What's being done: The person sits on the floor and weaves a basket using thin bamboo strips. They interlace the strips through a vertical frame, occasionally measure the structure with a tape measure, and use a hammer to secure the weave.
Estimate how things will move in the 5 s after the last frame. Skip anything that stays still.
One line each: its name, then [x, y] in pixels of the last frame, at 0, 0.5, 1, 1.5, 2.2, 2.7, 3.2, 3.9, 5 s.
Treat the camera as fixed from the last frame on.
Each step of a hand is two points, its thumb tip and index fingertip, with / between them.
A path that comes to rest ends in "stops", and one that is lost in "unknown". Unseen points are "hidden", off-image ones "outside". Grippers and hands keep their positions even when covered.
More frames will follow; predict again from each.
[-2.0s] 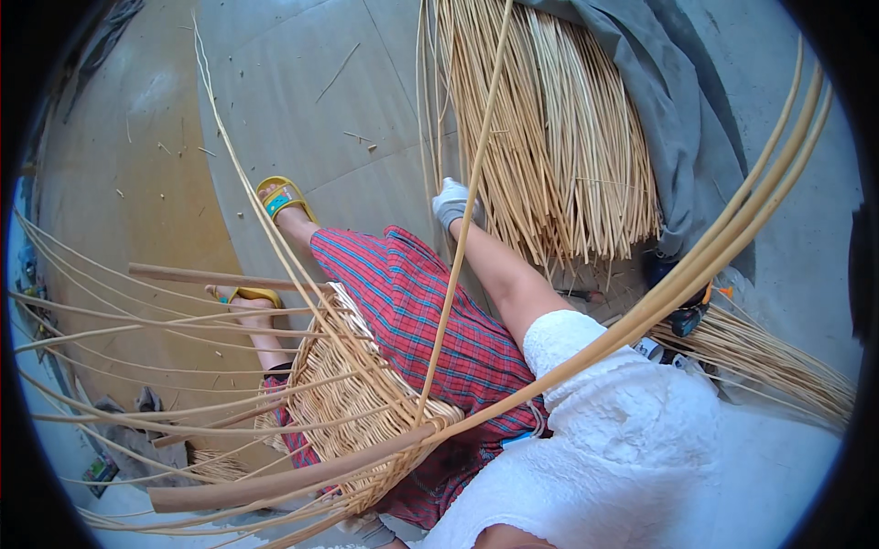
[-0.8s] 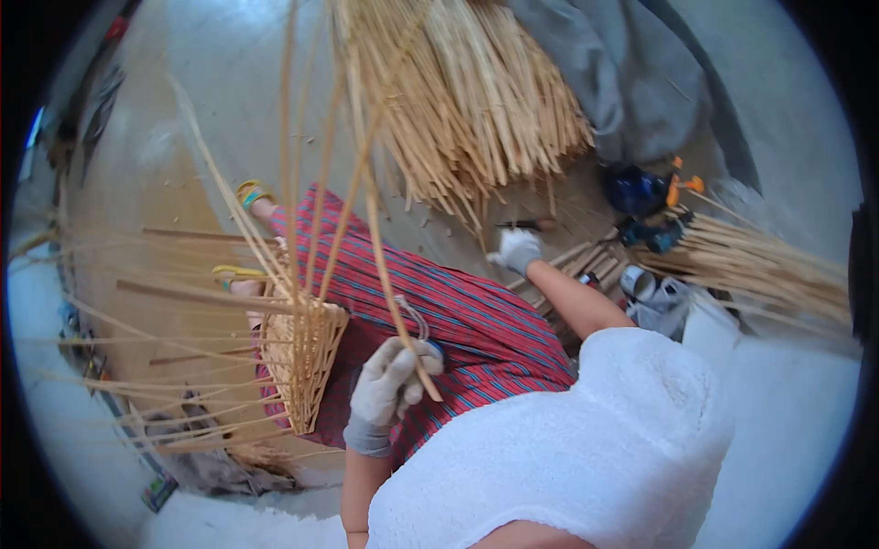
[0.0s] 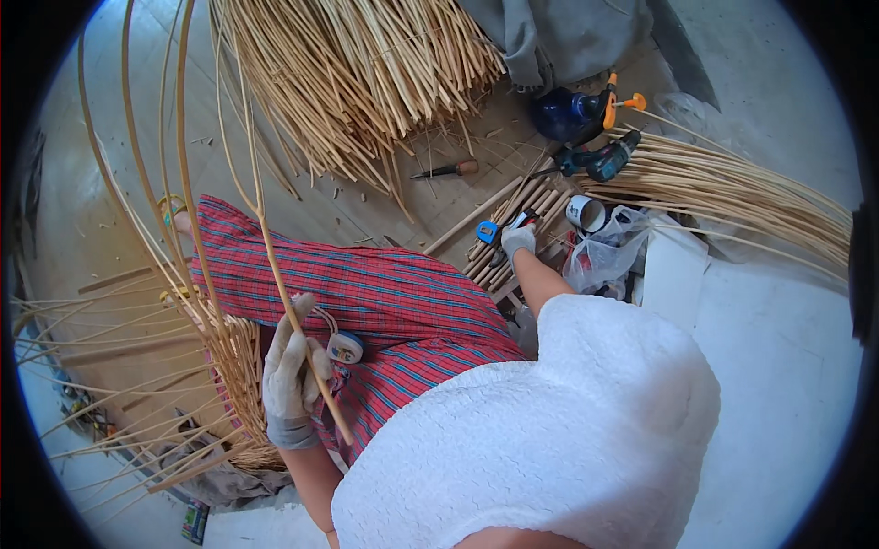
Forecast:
red-handled pruning shears: [519, 224] [513, 233] [465, 214] [303, 248] [292, 280] [309, 225] [311, 225] [330, 223] [441, 213]
thick bamboo strip: [264, 226] [270, 253] [264, 263] [259, 265] [259, 265] [302, 264] [317, 253] [322, 252] [323, 235]
thin forked bamboo offcut: hidden hidden hidden hidden hidden hidden hidden [241, 161] [219, 189]
left hand: [291, 328]/[305, 300] [296, 343]/[322, 348] [328, 324]/[333, 309] [378, 319]/[371, 282] [355, 331]/[328, 276] [248, 178]/[241, 170] [271, 162]/[283, 167] [267, 170]/[282, 174] [273, 226]/[280, 217]
right hand: [507, 224]/[531, 224] [513, 229]/[510, 220] [471, 219]/[477, 209] [321, 252]/[315, 249] [325, 315]/[301, 254] [346, 242]/[342, 178] [348, 244]/[345, 187] [373, 230]/[363, 197] [449, 230]/[459, 197]

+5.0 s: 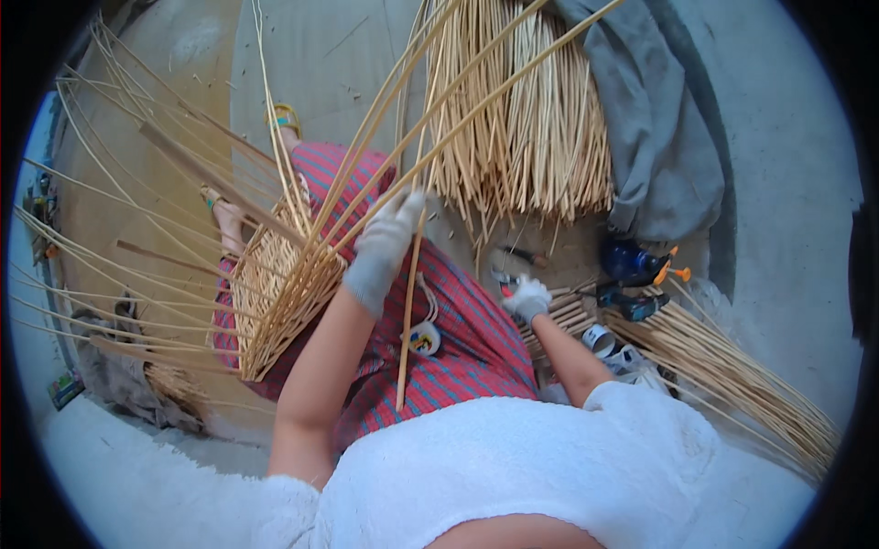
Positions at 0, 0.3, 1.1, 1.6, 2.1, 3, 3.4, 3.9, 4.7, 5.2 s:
woven basket with upright stakes: [282, 295] [282, 295] [282, 295] [298, 277] [290, 283] [301, 256] [301, 256] [315, 242] [315, 240] [324, 211]
thick bamboo strip: [418, 240] [420, 230] [456, 197] [472, 183] hidden hidden hidden hidden hidden hidden
thin forked bamboo offcut: [419, 144] [405, 219] [298, 427] [269, 429] stops
long bamboo weaving strip: hidden hidden hidden hidden [483, 132] [351, 282] [142, 348] [204, 386] [217, 266] [131, 369]
left hand: [416, 206]/[419, 202] [380, 319]/[379, 317] [343, 408]/[349, 411] [253, 385]/[250, 375] [249, 379]/[245, 366] [351, 391]/[354, 381] [279, 407]/[301, 384] [262, 359]/[252, 350] [273, 332]/[270, 322] [267, 312]/[285, 312]
right hand: [500, 299]/[520, 279] [469, 239]/[465, 232] [515, 223]/[507, 221] [468, 241]/[475, 236] [473, 171]/[482, 175] [360, 330]/[363, 340] [201, 443]/[187, 442] [258, 296]/[261, 284] [292, 247]/[301, 240] [162, 314]/[146, 285]

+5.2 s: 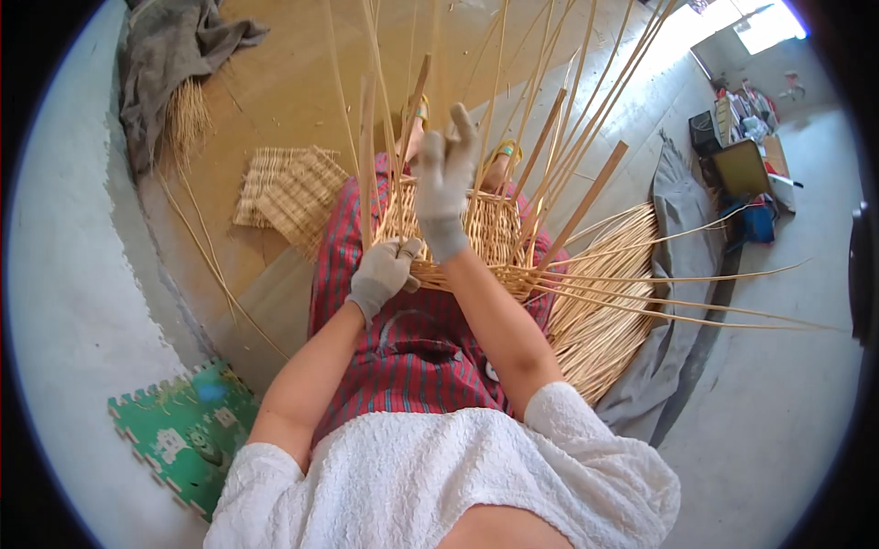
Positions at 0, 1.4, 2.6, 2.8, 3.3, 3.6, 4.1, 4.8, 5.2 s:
woven basket with upright stakes: [474, 236] [439, 235] [428, 232] [422, 234] [423, 227] [431, 221] [453, 241] [448, 241] [456, 239]
long bamboo weaving strip: [437, 124] [601, 287] [592, 267] [588, 260] [635, 256] stops
left hand: [420, 240]/[419, 255] [470, 257]/[465, 263] [509, 273]/[502, 253] [494, 300]/[529, 261] [488, 293]/[533, 255] [514, 284]/[521, 249] [507, 205]/[505, 206] [343, 201]/[374, 219] [338, 202]/[369, 227]
right hand: [438, 140]/[462, 115] [569, 267]/[542, 264] [637, 256]/[635, 246] [638, 246]/[632, 237] [644, 265]/[635, 249] [441, 285]/[448, 251] [516, 266]/[539, 258] [577, 169]/[571, 174] [571, 166]/[559, 179]

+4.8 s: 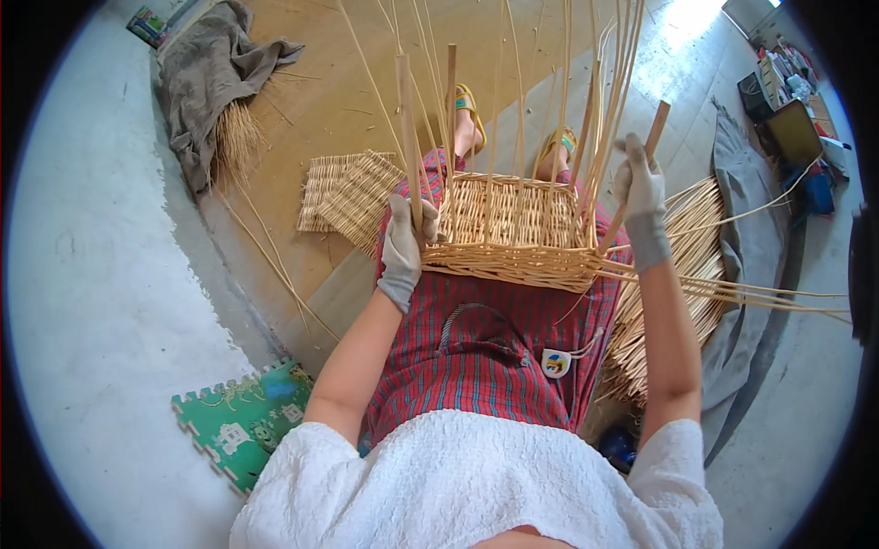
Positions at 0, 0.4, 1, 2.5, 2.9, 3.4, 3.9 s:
woven basket with upright stakes: [511, 231] [512, 225] [485, 237] [489, 224] [497, 223] [507, 237] [506, 238]
left hand: [394, 198]/[429, 213] [391, 199]/[425, 221] [408, 198]/[422, 189] [462, 280]/[417, 221] [454, 278]/[437, 231] [416, 258]/[402, 228] [437, 266]/[420, 234]
right hand: [627, 143]/[624, 149] [620, 140]/[611, 156] [483, 183]/[475, 158] [480, 280]/[467, 237] [467, 282]/[463, 247] [616, 318]/[618, 308] [609, 339]/[619, 336]

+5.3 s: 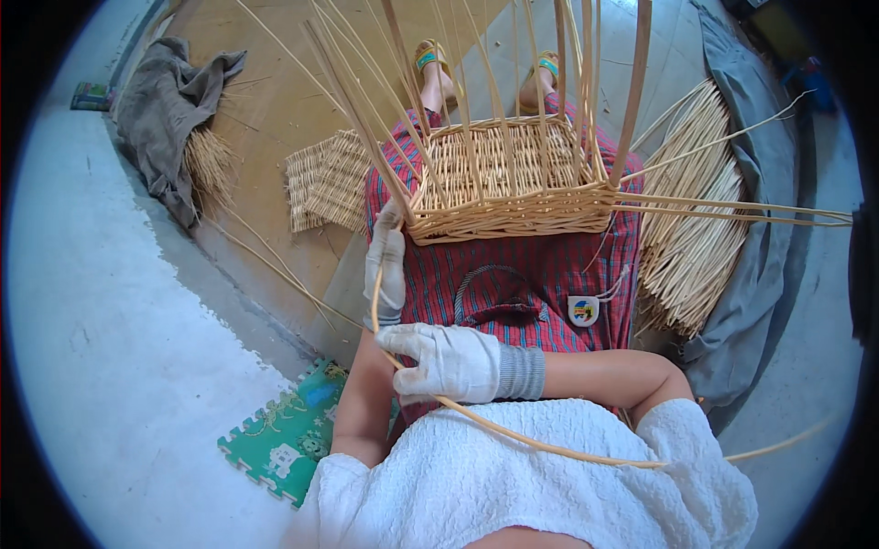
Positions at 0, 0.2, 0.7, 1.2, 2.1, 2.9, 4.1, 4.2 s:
woven basket with upright stakes: [508, 178] [512, 179] [502, 183] [490, 182] [497, 181] [494, 183] [512, 179] [512, 177]
long bamboo weaving strip: [515, 435] [518, 427] [587, 290] [655, 190] [365, 72] [617, 145] [706, 175] [705, 169]
left hand: [397, 232]/[397, 201] [417, 234]/[410, 201] [357, 177]/[406, 207] [431, 206]/[425, 209] [445, 199]/[430, 205] [444, 186]/[424, 197] [494, 157]/[468, 145] [486, 157]/[461, 144]
right hand: [401, 397]/[406, 376] [406, 367]/[406, 347] [524, 274]/[525, 272] [548, 190]/[558, 180] [407, 114]/[374, 68] [536, 179]/[519, 182] [600, 176]/[591, 168] [604, 175]/[596, 169]

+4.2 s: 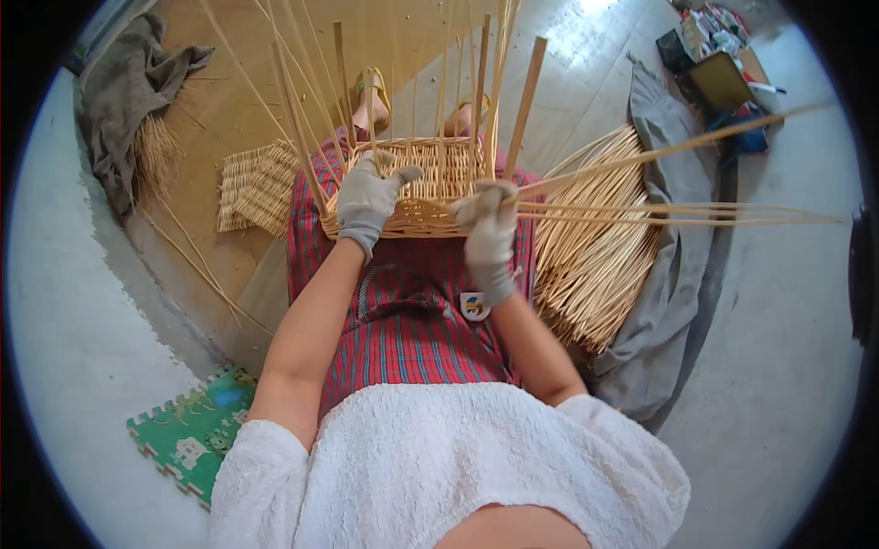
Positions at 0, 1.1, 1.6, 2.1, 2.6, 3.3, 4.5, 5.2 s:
woven basket with upright stakes: [419, 185] [405, 191] [403, 182] [399, 193] [367, 228] [446, 126] [427, 176] [402, 190]
long bamboo weaving strip: [591, 172] [608, 221] hidden hidden hidden hidden hidden hidden
left hand: [398, 166]/[379, 155] [441, 191]/[436, 161] [273, 488]/[94, 431] unknown
right hand: [498, 181]/[492, 178] [456, 220]/[463, 189] [466, 247]/[466, 201] [504, 230]/[494, 175] [521, 209]/[540, 141] [504, 125]/[505, 125] [525, 181]/[522, 178] [497, 193]/[499, 192]

